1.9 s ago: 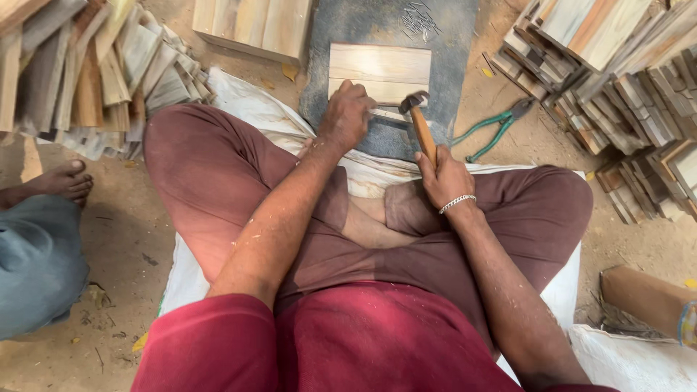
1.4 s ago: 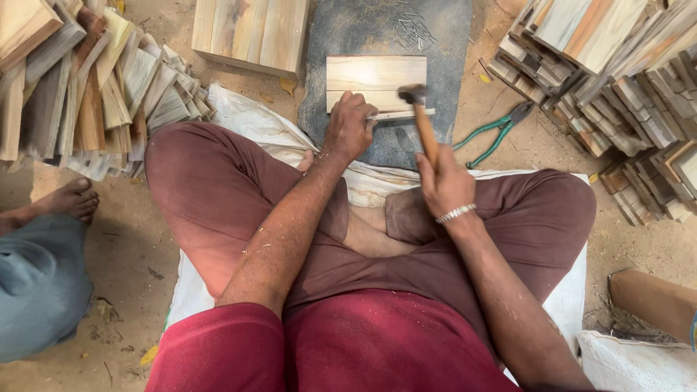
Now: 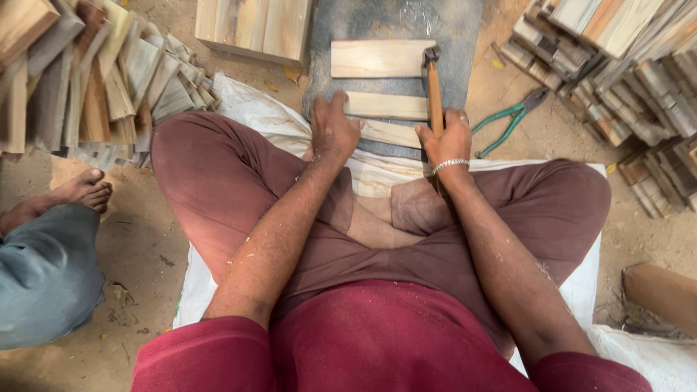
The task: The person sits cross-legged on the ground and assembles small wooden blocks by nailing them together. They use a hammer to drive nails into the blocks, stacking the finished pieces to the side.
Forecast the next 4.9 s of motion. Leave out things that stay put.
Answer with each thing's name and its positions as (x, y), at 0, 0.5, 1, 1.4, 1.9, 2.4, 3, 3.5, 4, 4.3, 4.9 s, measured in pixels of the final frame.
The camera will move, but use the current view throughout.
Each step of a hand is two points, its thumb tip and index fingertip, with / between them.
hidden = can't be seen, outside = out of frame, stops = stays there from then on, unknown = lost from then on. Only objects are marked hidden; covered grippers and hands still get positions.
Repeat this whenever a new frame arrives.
claw hammer with wooden handle: (435, 96) (436, 97) (511, 13) (439, 89) (492, 133) (505, 108) (491, 125) (518, 146) (461, 131) (481, 130) (439, 132)
narrow pale wooden slat: (387, 106) (388, 108) (390, 101) (389, 108) (417, 104) (409, 100) (413, 91) (414, 97) (404, 104) (413, 112) (400, 104)
narrow pale wooden slat: (387, 133) (389, 134) (392, 130) (393, 136) (412, 115) (404, 109) (410, 104) (422, 114) (404, 113) (410, 132) (400, 115)
left hand: (361, 125)/(346, 99) (366, 125)/(349, 94) (371, 131)/(376, 116) (375, 131)/(379, 121) (373, 116)/(376, 110) (360, 106)/(367, 98) (375, 102)/(377, 93) (413, 108)/(412, 97) (364, 122)/(376, 103) (370, 131)/(380, 106) (364, 121)/(373, 110)
right hand: (420, 130)/(438, 120) (425, 126)/(444, 117) (489, 45)/(496, 44) (470, 98)/(476, 98) (473, 165)/(489, 140) (470, 151)/(469, 149) (465, 163)/(468, 165) (484, 182)/(483, 181) (449, 163)/(466, 167) (461, 162)/(464, 170) (434, 168)/(453, 171)

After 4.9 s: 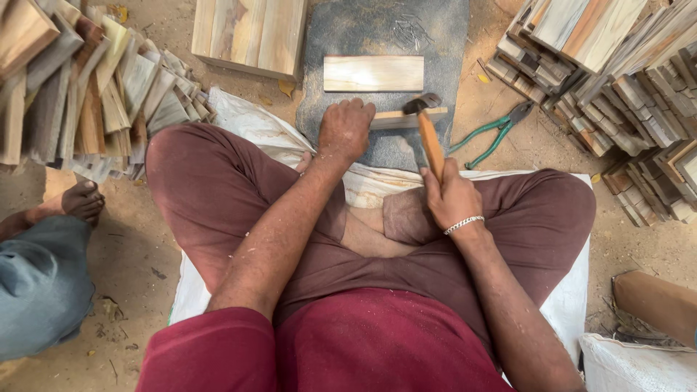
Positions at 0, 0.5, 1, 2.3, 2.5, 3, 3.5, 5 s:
claw hammer with wooden handle: (429, 139) (435, 144) (434, 145) (433, 143) (436, 136) (469, 160) (427, 152) (413, 120)
narrow pale wooden slat: (392, 114) (389, 124) (389, 124) (405, 125) (406, 122) (414, 120) (398, 124) (387, 129)
narrow pale wooden slat: (392, 124) (388, 131) (388, 131) (405, 130) hidden hidden hidden (388, 149)
left hand: (358, 131)/(366, 120) (375, 63)/(375, 61) (388, 31)/(385, 21) (397, 121)/(396, 123) (399, 123)/(397, 122) (397, 120)/(395, 120) (393, 120)/(394, 118) (381, 147)/(380, 124)
right hand: (424, 174)/(443, 177) (429, 174)/(448, 178) (429, 172)/(447, 177) (426, 173)/(443, 179) (432, 169)/(447, 178) (443, 177)/(455, 178) (434, 182)/(450, 181) (412, 151)/(427, 154)

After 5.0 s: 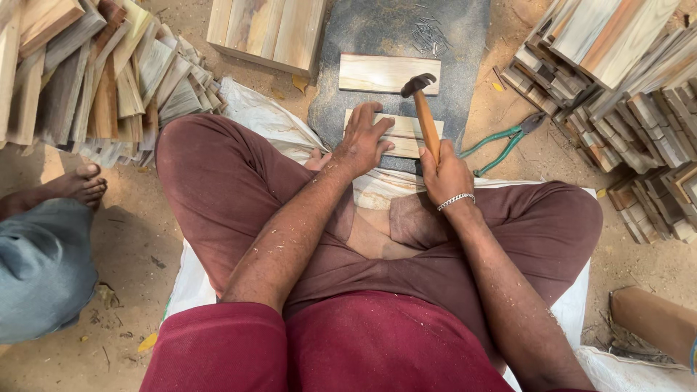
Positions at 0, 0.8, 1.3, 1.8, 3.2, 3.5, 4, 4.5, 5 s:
claw hammer with wooden handle: (426, 120) (448, 100) (447, 104) (446, 103) (480, 161) (518, 50) (464, 86) (491, 119) (594, 204)
wide pale wooden plank: (389, 74) (389, 74) (389, 74) (389, 74) (389, 74) (389, 74) (404, 110) (403, 119) (408, 134)
narrow pale wooden slat: (397, 126) (398, 128) (397, 137) (399, 136) (405, 134) (407, 137) (407, 143) (401, 136) (407, 137)
narrow pale wooden slat: (397, 147) (396, 150) (395, 158) (396, 159) (403, 156) (405, 158) (404, 165) (397, 148) (402, 142)
left hand: (391, 145)/(391, 121) (367, 126)/(357, 103) (367, 125)/(356, 103) (379, 137)/(366, 105) (377, 153)/(392, 117) (380, 155)/(391, 121) (384, 157)/(392, 124) (367, 127)/(347, 85) (356, 139)/(369, 129)
right hand: (422, 151)/(437, 155) (432, 134)/(449, 123) (431, 134)/(450, 126) (430, 134)/(450, 127) (460, 169)/(472, 158) (493, 73)/(504, 72) (483, 103)/(483, 93) (458, 129)/(465, 128) (527, 190)/(537, 183)

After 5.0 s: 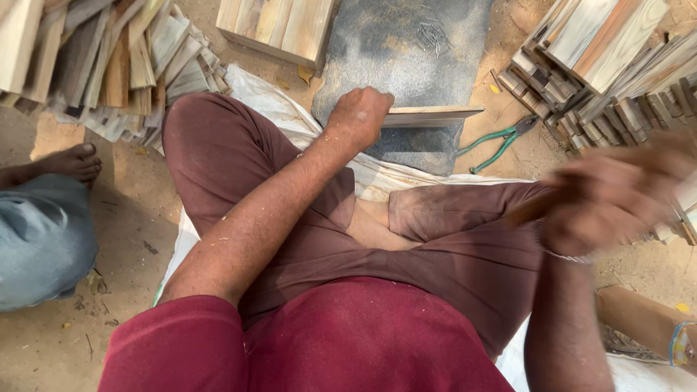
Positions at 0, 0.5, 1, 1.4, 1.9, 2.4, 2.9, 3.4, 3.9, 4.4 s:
claw hammer with wooden handle: (604, 180) (626, 219) (504, 173) (606, 191) (556, 147) (597, 192) (645, 183) (535, 206) (484, 186) (458, 203)
wide pale wooden plank: (425, 112) (425, 105) (430, 94) (467, 99) (465, 101) (533, 107) (527, 107) (542, 5) (609, 27) (609, 27)
narrow pale wooden slat: (419, 120) (418, 115) (426, 109) (467, 116) (467, 118) (492, 93) (519, 67) (546, 40) hidden hidden
narrow pale wooden slat: (414, 125) (413, 122) (419, 120) (457, 127) (457, 129) (482, 107) (507, 86) (533, 63) hidden hidden
left hand: (369, 120)/(382, 110) (371, 114)/(383, 108) (392, 102)/(404, 92) (463, 103)/(463, 86) (459, 107)/(458, 94) (524, 102)/(532, 93) (519, 105)/(525, 93) outside (477, 95)/(474, 89) (268, 69)/(262, 52)
right hand: (541, 166)/(550, 161) (494, 193)/(507, 189) (479, 197)/(481, 199) (549, 213)/(543, 205) (511, 190)/(514, 192) (565, 219)/(550, 217) (584, 194)/(571, 193) (519, 222)/(505, 227) (473, 218)/(490, 201) (419, 145)/(436, 110)

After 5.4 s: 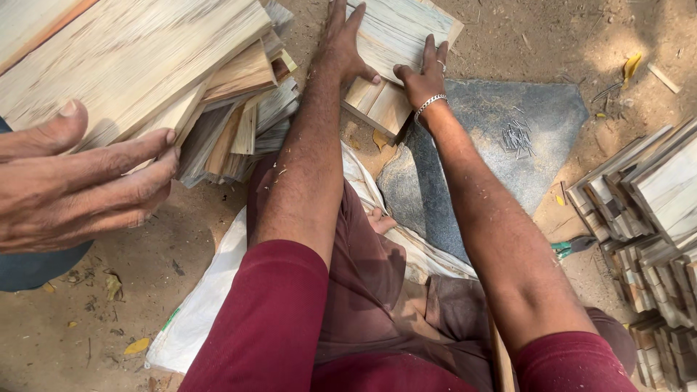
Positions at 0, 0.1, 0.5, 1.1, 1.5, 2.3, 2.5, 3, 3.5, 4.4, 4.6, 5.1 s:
claw hammer with wooden handle: (500, 354) (500, 354) (500, 354) (500, 354) (500, 354) (500, 354) (500, 354) (500, 354) (522, 309) (563, 289) (559, 287) (546, 280)
wide grey-green wooden plank: (408, 19) (409, 17) (463, 101) (472, 163) stops
orange-streaked wooden slat: (392, 44) (398, 46) (449, 129) (461, 185) stops
narrow cream wooden slat: (381, 63) (389, 70) (440, 152) (463, 211) (467, 212) (465, 212) (472, 214) stops
left hand: (379, 82)/(358, 2) (383, 85)/(361, 8) (422, 159)/(423, 79) (439, 217)/(440, 165) (434, 204)/(432, 163) (469, 180)/(463, 170) (503, 151)/(503, 146) (497, 141)/(500, 144) (497, 142)/(504, 140) (472, 209)/(469, 209) stops
right hand: (399, 70)/(438, 35) (407, 70)/(444, 39) (479, 164)/(502, 139) (470, 231)/(508, 197) (486, 232)/(524, 211) (495, 230)/(510, 223) (498, 233)/(515, 224) (493, 235)/(523, 218) (483, 298)/(513, 266) (515, 283)/(516, 274) (513, 281)/(515, 272) (503, 278)/(511, 275)

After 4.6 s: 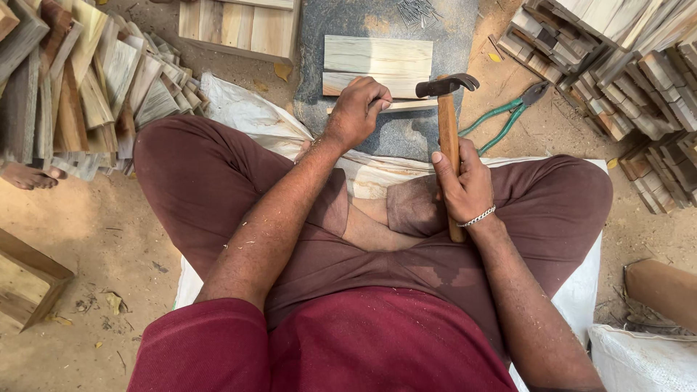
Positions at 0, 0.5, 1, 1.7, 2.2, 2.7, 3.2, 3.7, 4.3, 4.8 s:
claw hammer with wooden handle: (449, 133) (440, 132) (418, 128) (437, 121) (425, 130) (409, 121) (432, 95) (438, 96) (459, 79) (444, 42)
orange-streaked wooden slat: (390, 86) (390, 86) (390, 86) (390, 86) (390, 86) (390, 86) (390, 86) (386, 98) (389, 100) (387, 105)
narrow cream wooden slat: (397, 106) (395, 106) (386, 105) (392, 105) (385, 107) (386, 128) (384, 119) (386, 126) (387, 129) (388, 134)
left hand: (386, 101)/(384, 103) (384, 105)/(384, 105) (382, 103)/(382, 103) (381, 105)/(381, 95) (377, 110)/(380, 87) (374, 145)/(375, 131) (356, 112)/(338, 77) (357, 116)/(341, 90) (370, 128)/(367, 99) (373, 128)/(375, 121)
right hand: (437, 154)/(442, 145) (429, 155)/(439, 150) (422, 153)/(434, 150) (431, 149)/(443, 150) (419, 157)/(436, 154) (412, 148)/(426, 113) (417, 120)/(434, 107) (424, 123)/(444, 108) (443, 105)/(453, 99) (465, 76)/(468, 60)

